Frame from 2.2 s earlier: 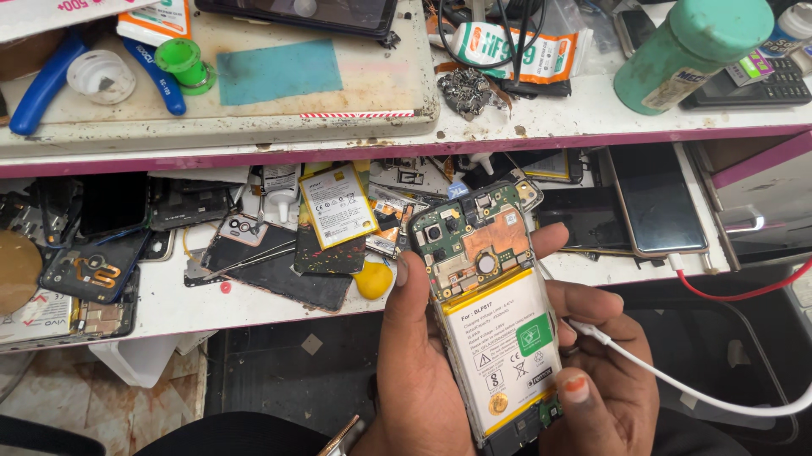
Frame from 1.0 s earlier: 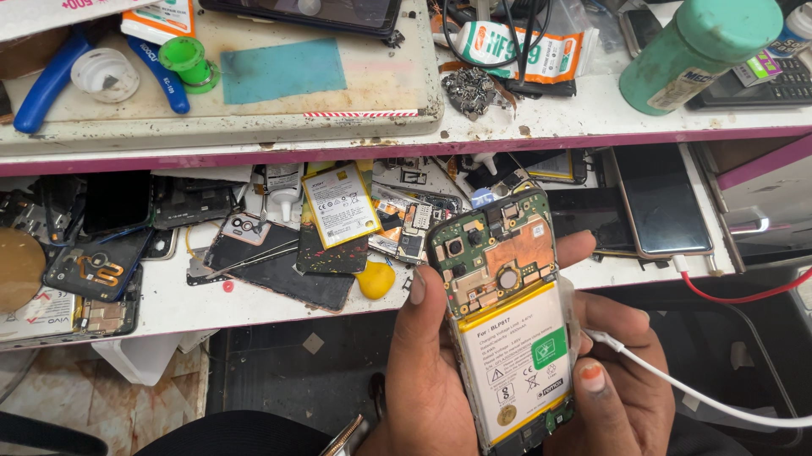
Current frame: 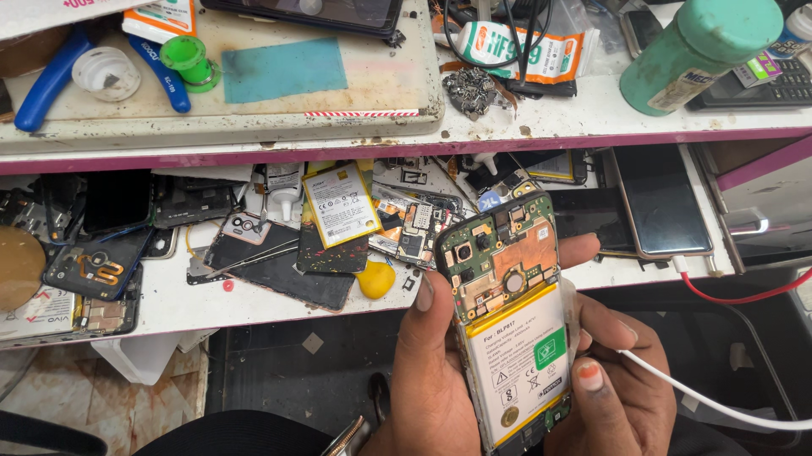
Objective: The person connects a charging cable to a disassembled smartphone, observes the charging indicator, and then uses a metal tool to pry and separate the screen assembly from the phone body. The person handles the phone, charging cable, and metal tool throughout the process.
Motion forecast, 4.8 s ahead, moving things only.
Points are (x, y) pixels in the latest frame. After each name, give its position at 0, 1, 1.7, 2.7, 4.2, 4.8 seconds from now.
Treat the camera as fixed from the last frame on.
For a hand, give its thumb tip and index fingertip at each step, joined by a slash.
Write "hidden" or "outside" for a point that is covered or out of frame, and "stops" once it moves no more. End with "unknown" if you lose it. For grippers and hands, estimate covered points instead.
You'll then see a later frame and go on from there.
disassembled smartphone: (509, 324) (509, 323) (508, 322) (499, 315) (484, 330) (513, 331)
white charging cable: (710, 403) (707, 399) (705, 398) (700, 399) (691, 405) (688, 414)
left hand: (415, 271)/(583, 249) (414, 266)/(579, 248) (416, 267)/(575, 249) (410, 257)/(550, 240) (459, 251)/(494, 254) (501, 270)/(521, 271)
right hand: (594, 360)/(590, 317) (591, 357)/(589, 317) (586, 354)/(586, 316) (584, 351)/(582, 316) (606, 339)/(585, 319) (553, 350)/(586, 307)

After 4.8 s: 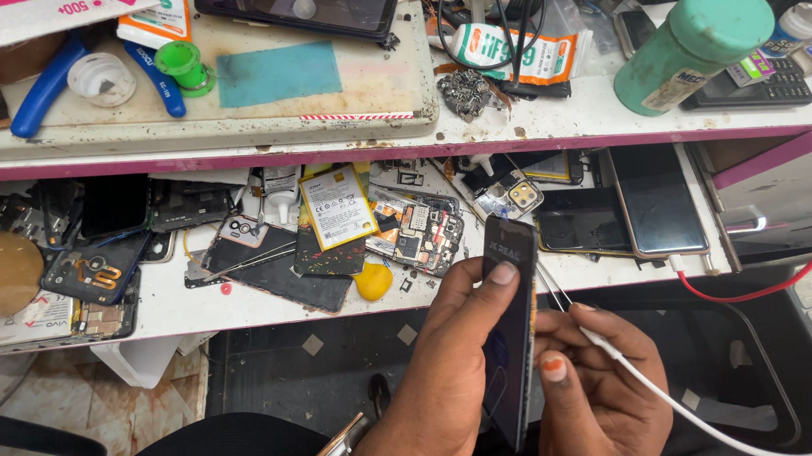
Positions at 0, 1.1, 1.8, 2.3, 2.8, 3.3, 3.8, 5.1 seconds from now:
disassembled smartphone: (510, 332) (521, 342) (527, 348) (531, 347) (522, 347) (506, 340) (501, 334) (514, 323)
white charging cable: (685, 413) (652, 407) (658, 411) (663, 403) (659, 404) (631, 408) (634, 410) (702, 403)
left hand: (497, 271)/(518, 272) (506, 294)/(550, 282) (527, 303)/(567, 277) (543, 309)/(580, 289) (519, 304)/(561, 287) (488, 270)/(544, 303) (458, 256)/(524, 257) (496, 276)/(530, 293)
right hand: (551, 350)/(583, 307) (534, 367)/(616, 318) (540, 371)/(625, 324) (544, 369)/(630, 319) (547, 369)/(621, 323) (517, 370)/(588, 324) (538, 367)/(592, 330) (573, 368)/(586, 317)

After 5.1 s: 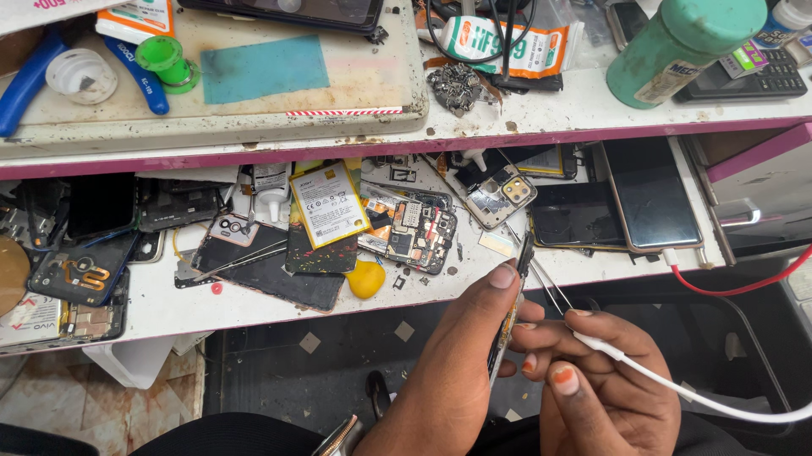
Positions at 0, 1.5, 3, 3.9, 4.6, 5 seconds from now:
disassembled smartphone: (507, 319) (475, 316) (487, 332) (513, 337) (513, 334) (507, 322)
white charging cable: (695, 398) (708, 393) (652, 442) (683, 429) (668, 359) (656, 252)
left hand: (489, 272)/(524, 290) (444, 253)/(494, 254) (475, 260)/(511, 262) (518, 289)/(537, 262) (517, 295)/(528, 260) (509, 295)/(513, 250)
right hand: (567, 364)/(580, 313) (528, 367)/(526, 332) (566, 349)/(546, 326) (531, 358)/(549, 319) (535, 352)/(554, 315) (544, 339)/(555, 306)

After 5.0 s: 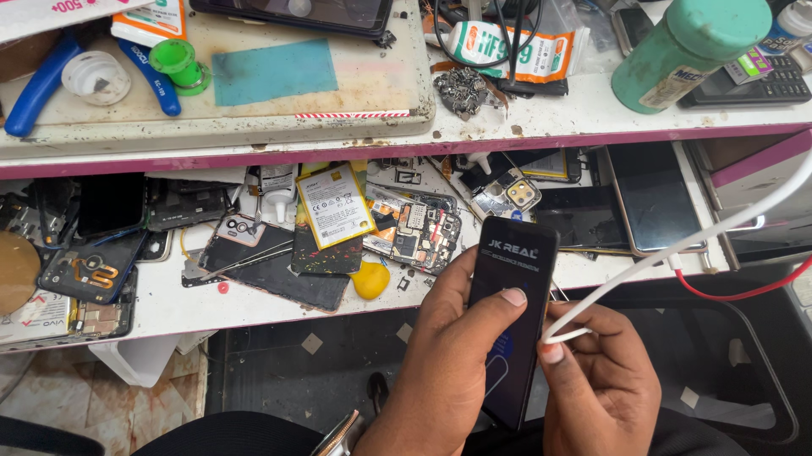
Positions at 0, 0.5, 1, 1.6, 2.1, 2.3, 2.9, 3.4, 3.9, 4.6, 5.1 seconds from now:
white charging cable: (660, 256) (659, 266) (665, 284) (664, 287) (668, 287) (679, 284) (683, 308) (684, 307) (681, 310) stops
left hand: (513, 297)/(517, 253) (507, 291)/(510, 251) (507, 298)/(498, 248) (520, 305)/(502, 257) (523, 326)/(492, 259) (529, 328)/(505, 258) (533, 330)/(508, 262) (532, 332)/(507, 268) (536, 329)/(512, 265) (538, 331)/(508, 268) (537, 334)/(507, 273)
right hand: (547, 342)/(559, 308) (536, 345)/(565, 308) (542, 343)/(570, 322) (542, 342)/(575, 322) (560, 336)/(584, 323) (570, 330)/(588, 327) stops

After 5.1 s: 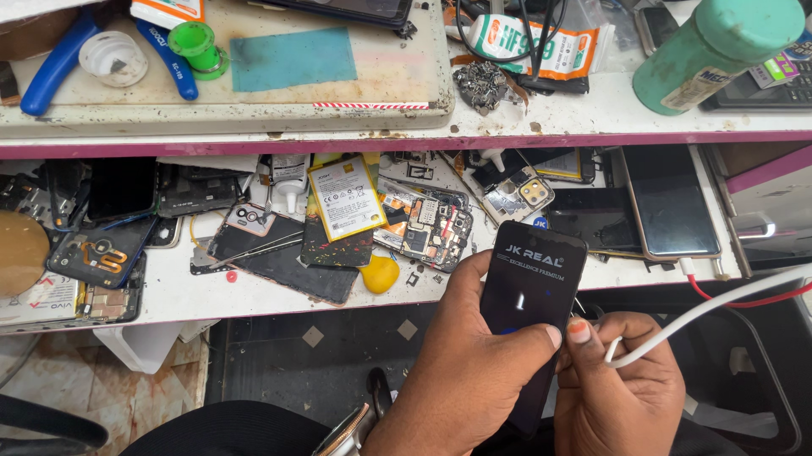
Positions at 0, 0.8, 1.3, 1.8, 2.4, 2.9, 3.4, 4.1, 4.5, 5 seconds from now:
white charging cable: (695, 313) (697, 314) (694, 316) (709, 312) (711, 238) (657, 122) stops
metal tweezers: (579, 307) (579, 307) (579, 307) (579, 307) (579, 307) (579, 307) (565, 296) (636, 267) (699, 352) (695, 356)
left hand: (545, 334)/(517, 272) (547, 336)/(517, 267) (546, 332)/(513, 263) (552, 331)/(519, 259) (564, 345)/(508, 251) (569, 343)/(513, 248) (564, 337)/(505, 241) (563, 337)/(511, 248) (569, 341)/(510, 247) (569, 340)/(518, 247)
right hand: (581, 326)/(597, 332) (582, 327)/(595, 333) (582, 324)/(596, 332) (592, 323)/(596, 329) (634, 307)/(638, 282) (572, 308)/(591, 288) (567, 310)/(571, 287) (620, 318)/(607, 268) (598, 331)/(602, 321) (605, 323)/(608, 317)

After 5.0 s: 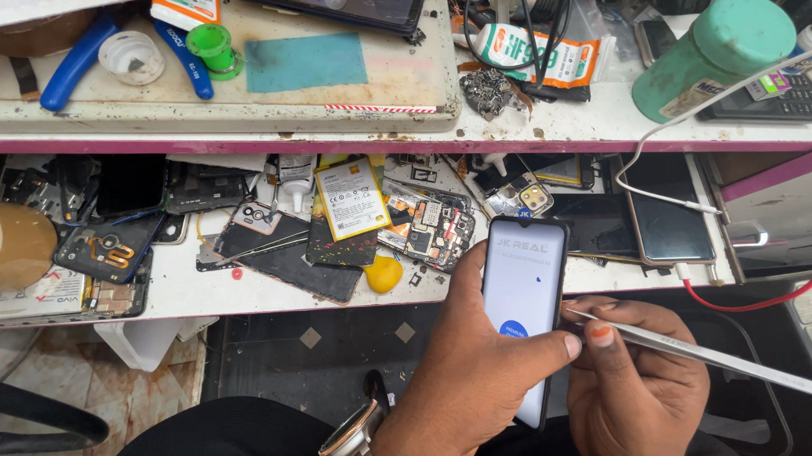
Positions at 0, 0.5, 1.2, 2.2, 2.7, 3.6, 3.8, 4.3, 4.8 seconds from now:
disassembled smartphone: (521, 320) (522, 321) (525, 319) (519, 314) (511, 290) (511, 278) stops
metal tweezers: (691, 351) (703, 364) (688, 356) hidden hidden hidden hidden hidden hidden
left hand: (569, 339)/(519, 249) (570, 343)/(516, 248) (569, 339)/(513, 253) (565, 326)/(489, 242) (510, 255)/(489, 222) (497, 251)/(494, 215) (499, 246)/(498, 209) (494, 250)/(495, 214) (497, 243)/(498, 210)
right hand: (603, 325)/(606, 320) (609, 319)/(632, 319) (614, 303)/(629, 298) (543, 325)/(550, 299) (591, 308)/(555, 290) (519, 343)/(539, 271) (521, 345)/(539, 269) (526, 349)/(544, 269) (515, 341)/(540, 266)

